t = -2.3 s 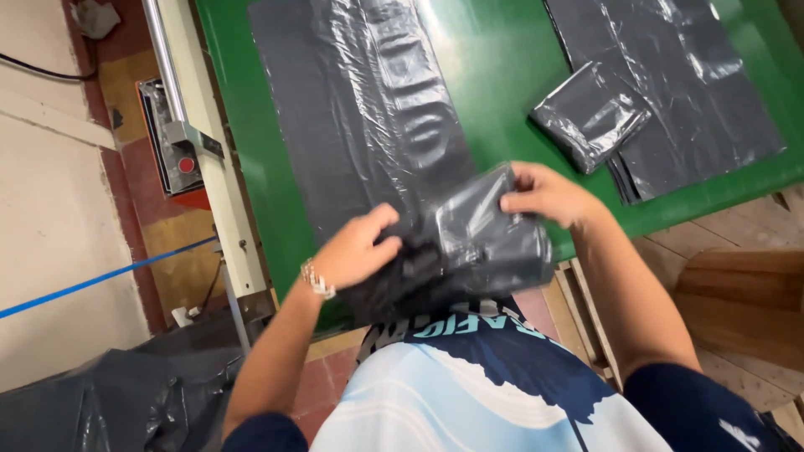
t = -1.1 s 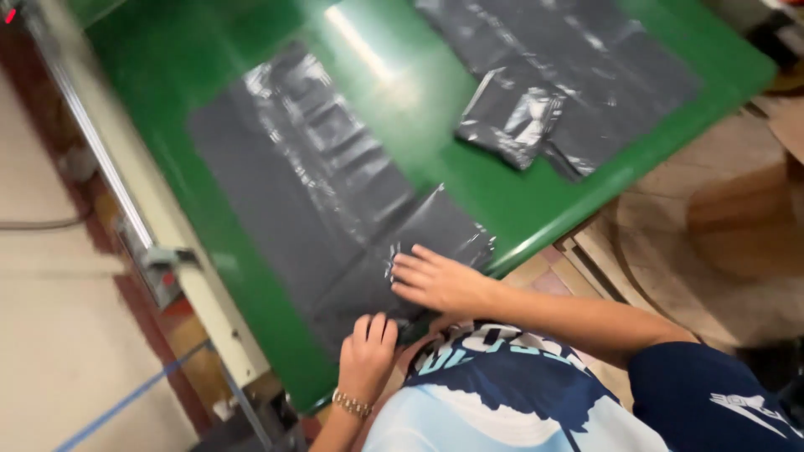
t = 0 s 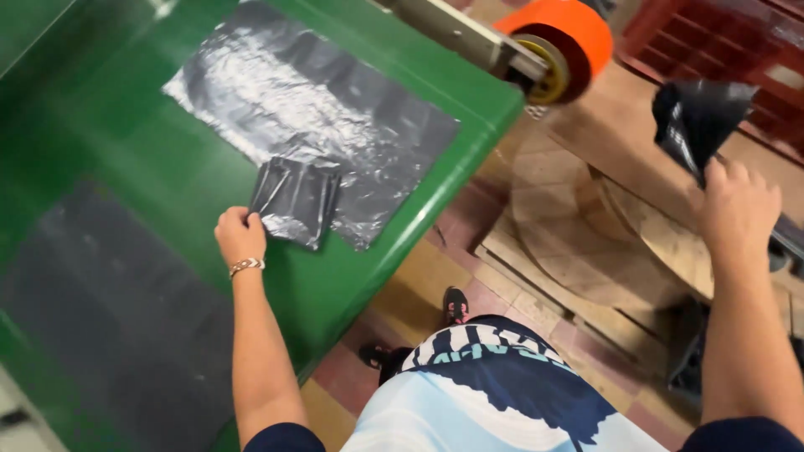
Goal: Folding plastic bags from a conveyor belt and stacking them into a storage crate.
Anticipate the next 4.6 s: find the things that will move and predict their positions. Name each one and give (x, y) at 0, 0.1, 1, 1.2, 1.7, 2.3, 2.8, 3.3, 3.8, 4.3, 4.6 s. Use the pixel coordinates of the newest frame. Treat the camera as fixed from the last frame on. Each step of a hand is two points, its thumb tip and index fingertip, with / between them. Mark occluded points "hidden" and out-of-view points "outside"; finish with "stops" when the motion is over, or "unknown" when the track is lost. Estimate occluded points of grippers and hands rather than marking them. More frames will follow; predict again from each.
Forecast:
long folded black plastic bag: (697, 119) (706, 178) (679, 157) stops
stack of folded black bags: (297, 201) (298, 203) (292, 213) (254, 235) (244, 234) stops
black plastic bag: (314, 113) (314, 113) (314, 113) (302, 125) (290, 120) (324, 91) (328, 107) (332, 107) (328, 104) (339, 110) (344, 120)
left hand: (250, 216)/(248, 214) (253, 226)/(252, 224) (277, 231)/(265, 236) (231, 253)/(210, 255) (381, 254)/(350, 225) (359, 202)/(361, 199) (239, 116)/(238, 119) (242, 123)/(236, 125) (284, 100)/(281, 114) (246, 164)/(284, 150) (301, 155)/(271, 172)
right hand: (691, 187)/(715, 178) (622, 191)/(644, 160) (321, 235)/(317, 219) (427, 143)/(440, 120) (420, 136)/(433, 115) (471, 87)/(466, 101) outside/(325, 33) (339, 39)/(346, 37) (318, 53)/(315, 41) (373, 57)/(368, 52) (404, 85)/(393, 87)

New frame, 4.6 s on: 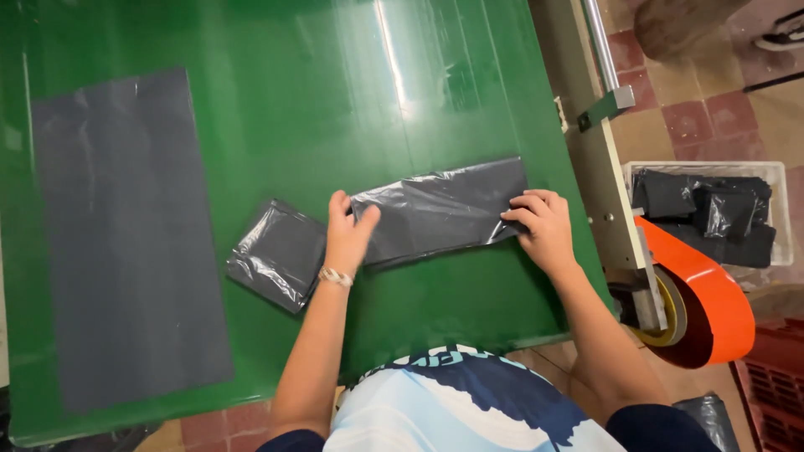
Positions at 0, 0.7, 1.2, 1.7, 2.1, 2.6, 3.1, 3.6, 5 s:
black plastic bag: (440, 213) (475, 227) (506, 207) (451, 227) (285, 244) (253, 259) (253, 259) (246, 242) (299, 253)
black plastic bag: (129, 241) (129, 241) (129, 241) (129, 241) (129, 241) (144, 240) (140, 232) (147, 235) (173, 168)
left hand: (378, 211)/(341, 195) (476, 225)/(469, 229) (481, 186)/(469, 176) (414, 226)/(414, 213) (263, 223)/(249, 222) (165, 399)/(151, 360) (153, 383)/(147, 364) (154, 379)/(142, 377) (5, 153)/(0, 149)
right hand: (520, 220)/(507, 218) (462, 280)/(444, 264) (527, 229)/(518, 231) (466, 225)/(486, 181) (306, 255)/(315, 220) (223, 381)/(188, 359) (201, 376)/(183, 356) (204, 292)/(204, 277) (162, 125)/(160, 113)

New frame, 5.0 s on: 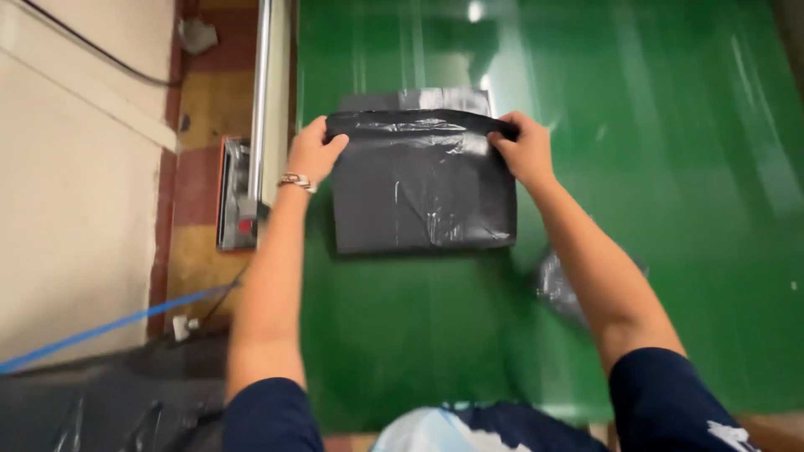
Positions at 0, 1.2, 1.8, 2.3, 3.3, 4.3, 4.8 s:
black plastic bag: (423, 176) (414, 195) (434, 208) (489, 211) (599, 305) outside outside
left hand: (344, 139)/(338, 135) (369, 239)/(362, 216) (399, 169)/(406, 194) (481, 227)/(480, 219) (628, 335)/(636, 320) outside outside
right hand: (492, 137)/(496, 126) (473, 218)/(469, 207) (464, 230)/(459, 228) (510, 233)/(535, 219) (659, 370)/(757, 353) outside outside

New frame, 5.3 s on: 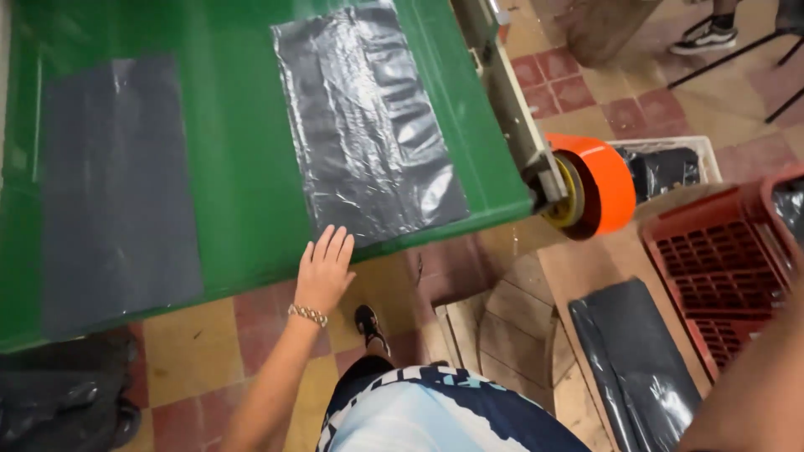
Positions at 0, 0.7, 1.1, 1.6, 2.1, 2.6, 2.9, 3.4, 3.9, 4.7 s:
black plastic bag: (367, 126) (330, 119) (278, 115) (341, 122) (355, 121) (342, 115) (347, 140) (346, 136) (386, 151) (364, 147)
left hand: (351, 274)/(351, 237) (353, 262)/(343, 236) (290, 247)/(290, 247) (284, 97)/(283, 88) (287, 100)/(282, 94) (290, 116)/(322, 124) (270, 162)/(299, 161) (325, 206)/(319, 200) (366, 129)/(362, 145) (96, 312)/(90, 277)
right hand: (763, 248)/(764, 235) (443, 202)/(464, 199) (436, 210)/(432, 201) (390, 86)/(394, 85) (387, 78)/(393, 57) (364, 68)/(361, 60) (406, 148)/(398, 142) (375, 189)/(355, 155) (413, 174)/(409, 173) (210, 304)/(166, 276)

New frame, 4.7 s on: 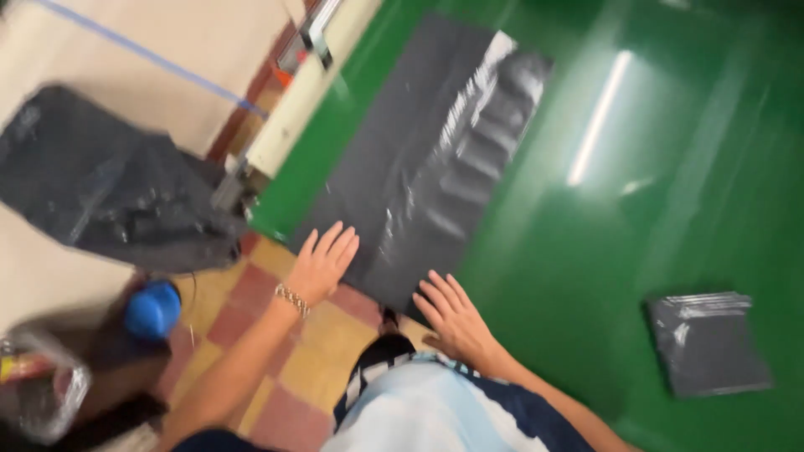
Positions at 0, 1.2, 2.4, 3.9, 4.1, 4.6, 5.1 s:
black plastic bag: (425, 163) (462, 137) (439, 167) (699, 355) (682, 341) (697, 357) outside
left hand: (341, 272)/(361, 244) (448, 62)/(442, 37) (381, 195)/(379, 189) (704, 318)/(725, 300) (695, 315)/(710, 292) (697, 336)/(712, 326) outside
right hand: (427, 343)/(420, 299) (523, 97)/(544, 84) (394, 201)/(391, 171) (717, 390)/(780, 404) (704, 374)/(767, 385) (697, 390)/(800, 419) outside

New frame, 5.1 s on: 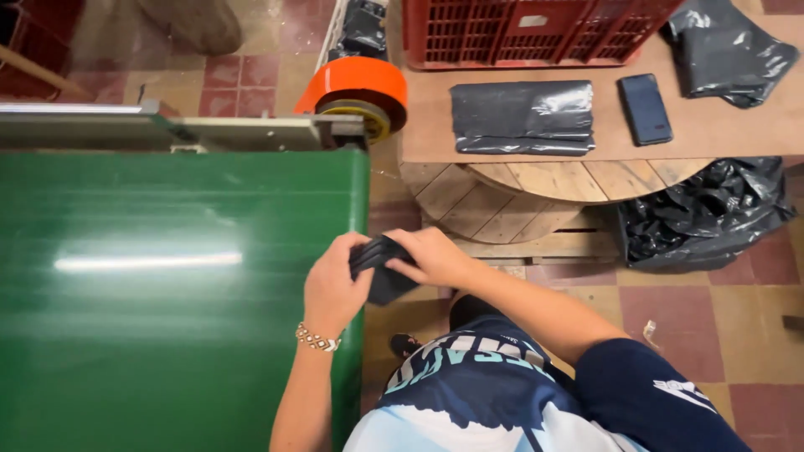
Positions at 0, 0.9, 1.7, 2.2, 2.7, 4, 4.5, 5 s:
long folded black plastic bag: (523, 118) (515, 123) (743, 42) (721, 21) outside hidden hidden hidden
black plastic bag: (383, 267) (489, 180) (495, 142) (506, 117) (490, 100) (490, 100) (490, 100) hidden
left hand: (369, 263)/(364, 241) (478, 174)/(485, 160) (505, 115)/(508, 109) (515, 114)/(505, 87) (522, 13)/(511, 13) outside (424, 267)/(422, 271) (386, 430)/(383, 434)
right hand: (388, 262)/(380, 238) (561, 113)/(561, 96) (762, 71)/(777, 70) (720, 70)/(746, 51) outside outside unknown

